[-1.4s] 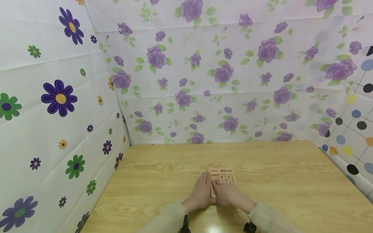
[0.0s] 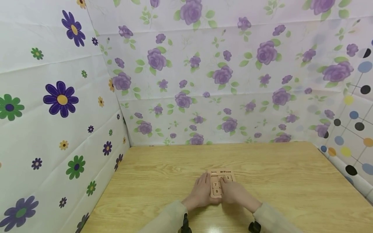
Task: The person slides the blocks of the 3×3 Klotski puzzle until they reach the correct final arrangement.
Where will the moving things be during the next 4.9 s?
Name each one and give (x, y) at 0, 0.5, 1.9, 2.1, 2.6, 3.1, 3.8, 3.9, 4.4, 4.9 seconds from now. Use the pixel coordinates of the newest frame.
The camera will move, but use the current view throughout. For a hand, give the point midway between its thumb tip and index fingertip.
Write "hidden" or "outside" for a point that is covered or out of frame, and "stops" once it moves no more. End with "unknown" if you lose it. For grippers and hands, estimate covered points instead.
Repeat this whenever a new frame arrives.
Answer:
right hand: (217, 186) (217, 183) (216, 183) (220, 182) (223, 182) (219, 183) (220, 183) (222, 183) (226, 187) (225, 186)

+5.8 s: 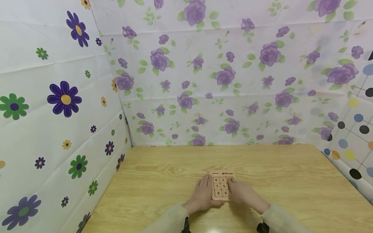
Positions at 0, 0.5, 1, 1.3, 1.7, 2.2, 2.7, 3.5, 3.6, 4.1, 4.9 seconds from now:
right hand: (226, 183) (227, 183) (228, 188) (229, 193) (229, 193) (229, 189) (228, 189) (221, 196) (222, 196) (227, 197) (229, 197)

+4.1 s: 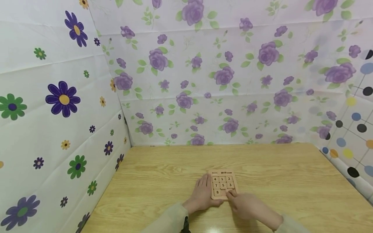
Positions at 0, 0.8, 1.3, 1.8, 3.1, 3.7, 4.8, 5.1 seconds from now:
right hand: (226, 196) (228, 196) (216, 196) (215, 197) (215, 192) (210, 191) (212, 199) (211, 192)

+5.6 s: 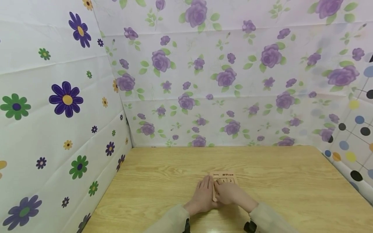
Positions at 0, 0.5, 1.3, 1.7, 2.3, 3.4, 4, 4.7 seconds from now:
right hand: (212, 185) (213, 188) (214, 194) (216, 191) (220, 187) (215, 187) (226, 185) (224, 186)

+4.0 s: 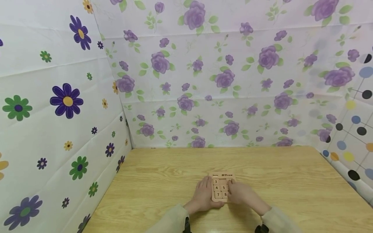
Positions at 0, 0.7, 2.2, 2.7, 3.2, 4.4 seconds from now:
right hand: (225, 185) (223, 186) (227, 190) (227, 191) (226, 187) (228, 194)

